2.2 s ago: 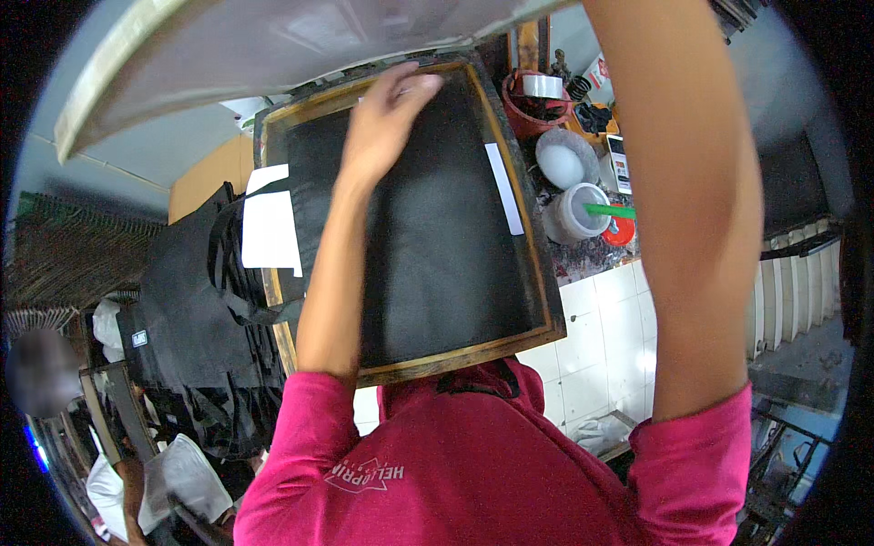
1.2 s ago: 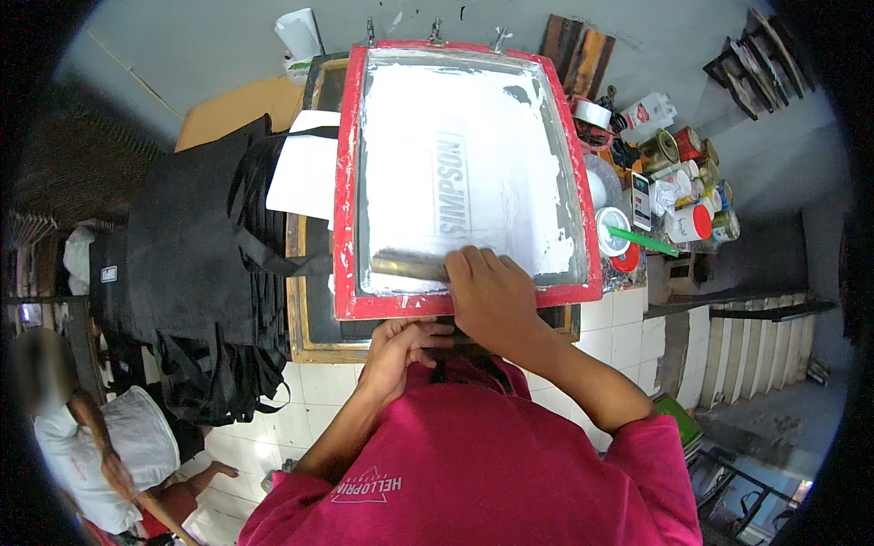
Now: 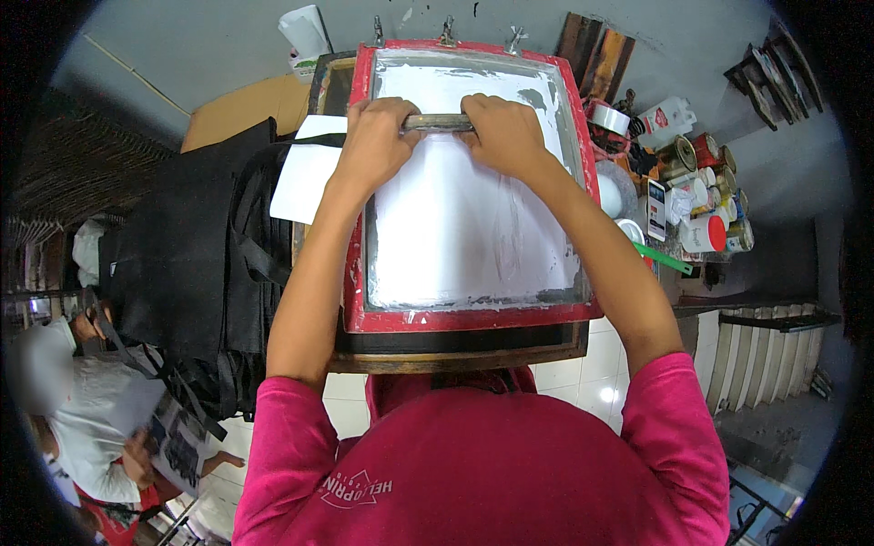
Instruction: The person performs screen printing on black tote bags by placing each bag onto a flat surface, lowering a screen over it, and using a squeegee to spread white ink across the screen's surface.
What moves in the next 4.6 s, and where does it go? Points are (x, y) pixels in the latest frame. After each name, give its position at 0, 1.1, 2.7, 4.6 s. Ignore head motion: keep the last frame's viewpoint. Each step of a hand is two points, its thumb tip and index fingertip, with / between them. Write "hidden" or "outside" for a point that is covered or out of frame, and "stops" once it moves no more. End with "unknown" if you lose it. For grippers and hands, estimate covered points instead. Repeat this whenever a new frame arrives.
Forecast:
squeegee: (440, 124) (461, 298) hidden hidden
black tote bag: (457, 341) (457, 341) (180, 278) hidden
black tote bag: (184, 246) (184, 246) (184, 246) (449, 226)
left hand: (416, 135)/(412, 114) (406, 331)/(376, 273) (108, 337)/(92, 332) (496, 124)/(480, 89)
right hand: (465, 134)/(473, 118) (482, 309)/(479, 294) unknown

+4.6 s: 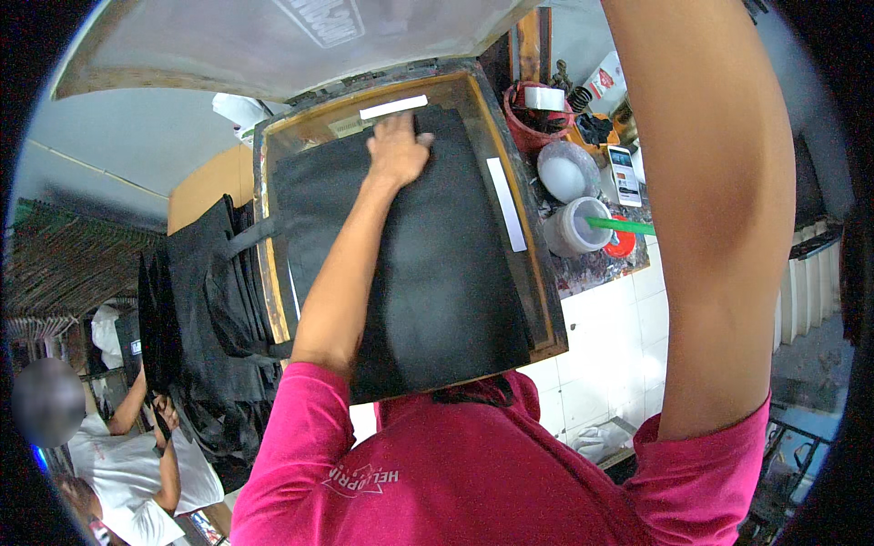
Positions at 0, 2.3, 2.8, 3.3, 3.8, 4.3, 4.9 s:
squeegee: hidden hidden hidden hidden (402, 278) (427, 295) (361, 116)
black tote bag: (403, 253) (408, 238) (412, 238) (404, 373) stops
left hand: (426, 141)/(405, 112) (490, 214)/(476, 166) (501, 233)/(489, 169) (456, 201)/(442, 146) (388, 358)/(407, 357) (389, 371)/(405, 357) (381, 376)/(407, 360)

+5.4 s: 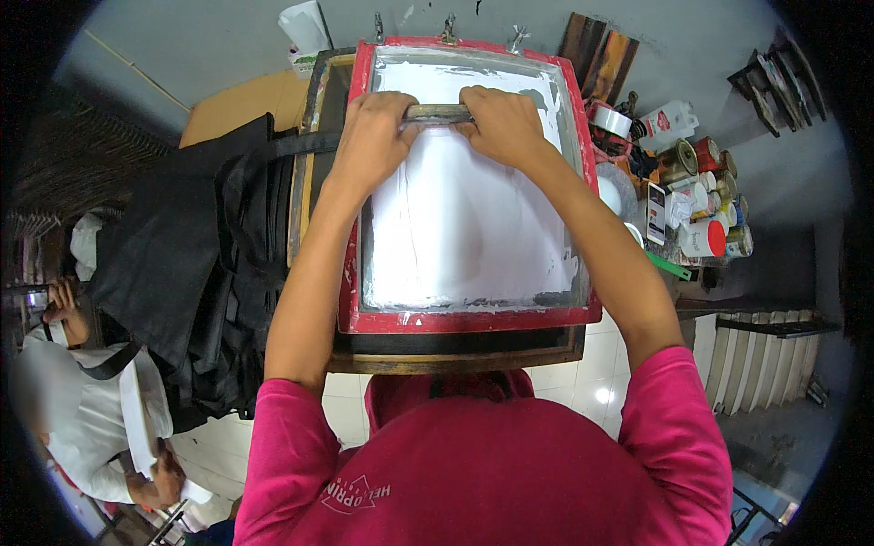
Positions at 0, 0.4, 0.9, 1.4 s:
squeegee: (438, 115) (440, 176) (438, 300) (452, 310)
left hand: (416, 126)/(412, 99) (415, 189)/(412, 168) (406, 318)/(411, 290) (396, 334)/(349, 288)
right hand: (462, 127)/(473, 111) (468, 185)/(479, 170) (475, 301)/(473, 286) (485, 321)/(474, 299)

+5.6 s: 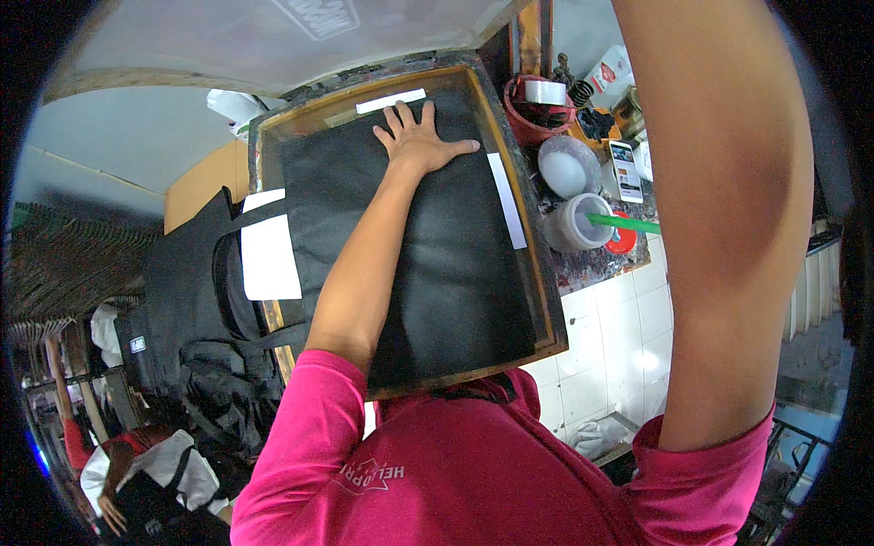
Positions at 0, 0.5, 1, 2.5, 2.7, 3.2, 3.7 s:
squeegee: hidden hidden hidden (355, 108) (352, 117) (354, 167) (379, 271)
black tote bag: (410, 246) (412, 240) (384, 375) stops
left hand: (477, 149)/(425, 103) (468, 141)/(426, 98) (370, 126)/(373, 94) (376, 375)/(405, 362) (364, 329)/(383, 319) (335, 184)/(328, 167) (358, 293)/(349, 274)

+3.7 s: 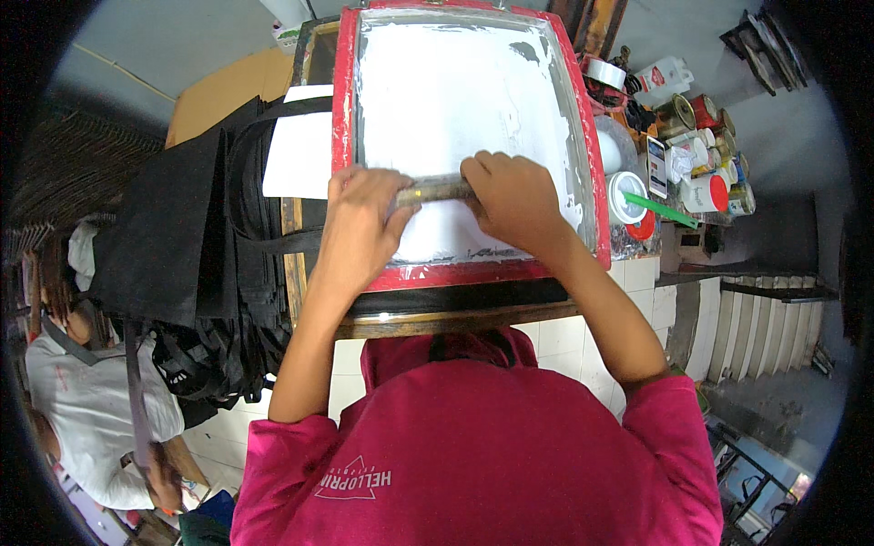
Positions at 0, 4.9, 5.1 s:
black tote bag: (164, 232) (442, 173) (471, 299)
left hand: (411, 208)/(406, 184) (533, 104)/(488, 45) (523, 36)/(502, 14)

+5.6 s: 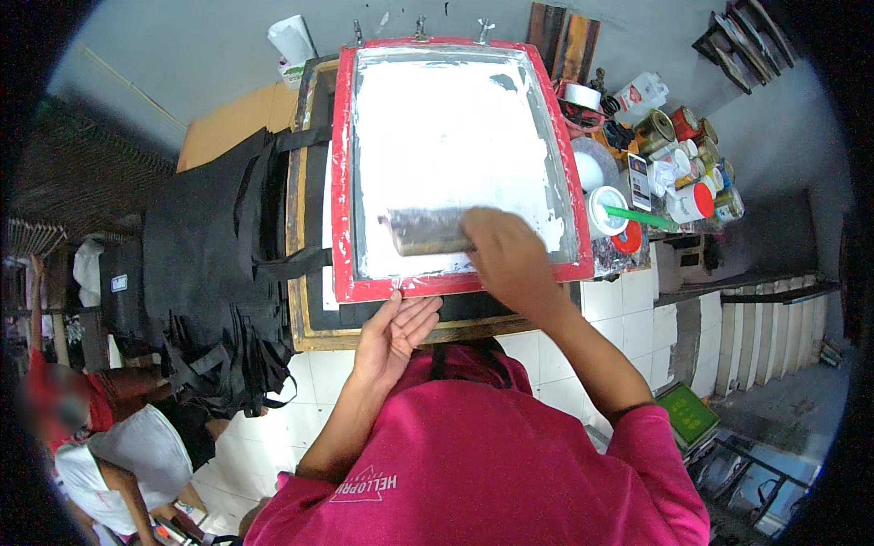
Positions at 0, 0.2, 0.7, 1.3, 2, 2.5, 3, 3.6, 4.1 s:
squeegee: (444, 231) (437, 225) (436, 249) (418, 74) (525, 123) (455, 77) (427, 97) (422, 70) (421, 121)
left hand: (395, 294)/(420, 297) (396, 290)/(420, 297) (398, 294)/(423, 307) (371, 277)/(396, 295) (360, 247)/(385, 266) (362, 164)/(371, 173) (377, 74)/(366, 47) (397, 79)/(397, 63) (398, 128)/(395, 110)
right hand: (467, 243)/(468, 221) (456, 237)/(455, 220) (460, 251)/(454, 238) (434, 77)/(436, 57) (520, 114)/(536, 123) (451, 79)/(459, 64) (462, 105)/(461, 97) (450, 87)/(456, 69) (452, 131)/(460, 119)

